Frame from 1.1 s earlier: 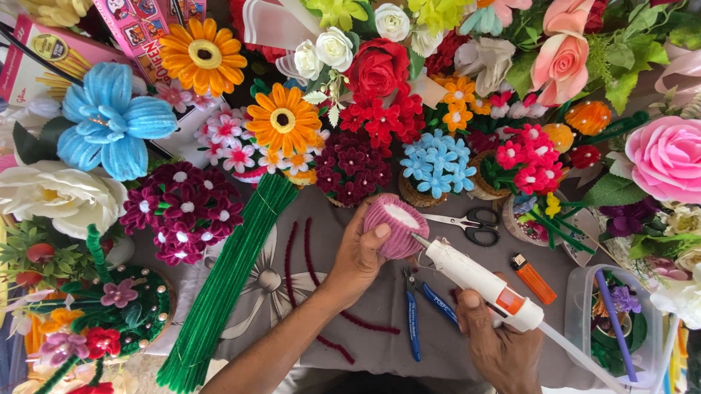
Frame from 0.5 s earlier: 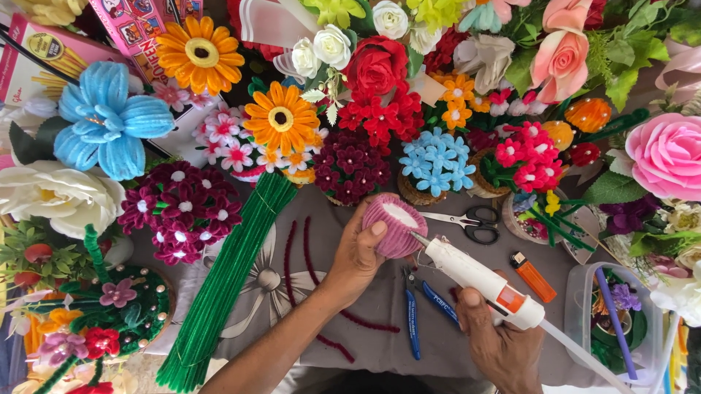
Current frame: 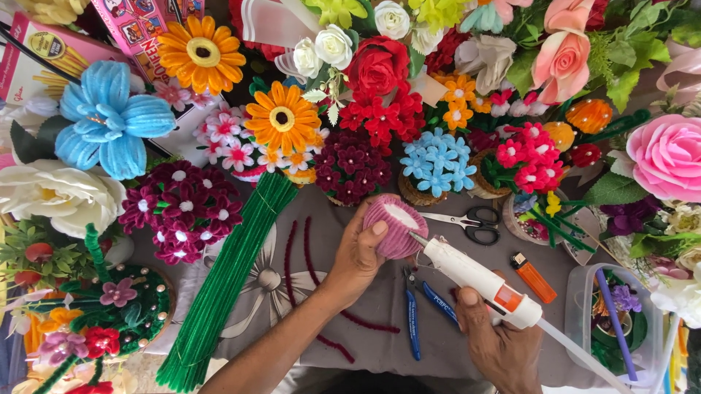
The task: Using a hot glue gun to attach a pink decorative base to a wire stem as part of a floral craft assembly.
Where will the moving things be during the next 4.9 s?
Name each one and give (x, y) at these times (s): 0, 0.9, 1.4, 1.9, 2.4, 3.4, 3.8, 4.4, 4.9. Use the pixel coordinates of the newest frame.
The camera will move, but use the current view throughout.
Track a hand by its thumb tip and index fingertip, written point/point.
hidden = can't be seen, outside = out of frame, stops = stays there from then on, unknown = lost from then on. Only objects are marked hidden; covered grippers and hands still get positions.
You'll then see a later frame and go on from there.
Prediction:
left hand: (384, 223)/(398, 204) (376, 218)/(393, 206) (373, 212)/(395, 202) (368, 210)/(397, 203) (364, 209)/(396, 201) (359, 203)/(403, 215) stops

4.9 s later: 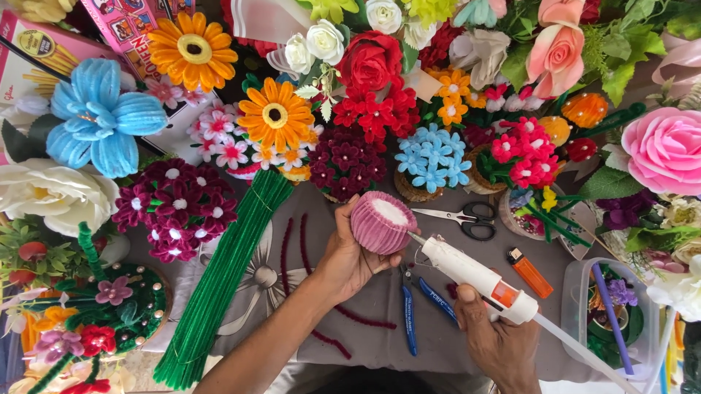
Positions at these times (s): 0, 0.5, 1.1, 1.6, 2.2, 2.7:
left hand: (355, 198)/(395, 215) (359, 197)/(397, 212) (361, 195)/(406, 215) stops
right hand: (464, 292)/(474, 270) (465, 290)/(469, 273) (465, 291)/(472, 270) (464, 290)/(470, 272) (466, 287)/(462, 281) (466, 285)/(462, 277)

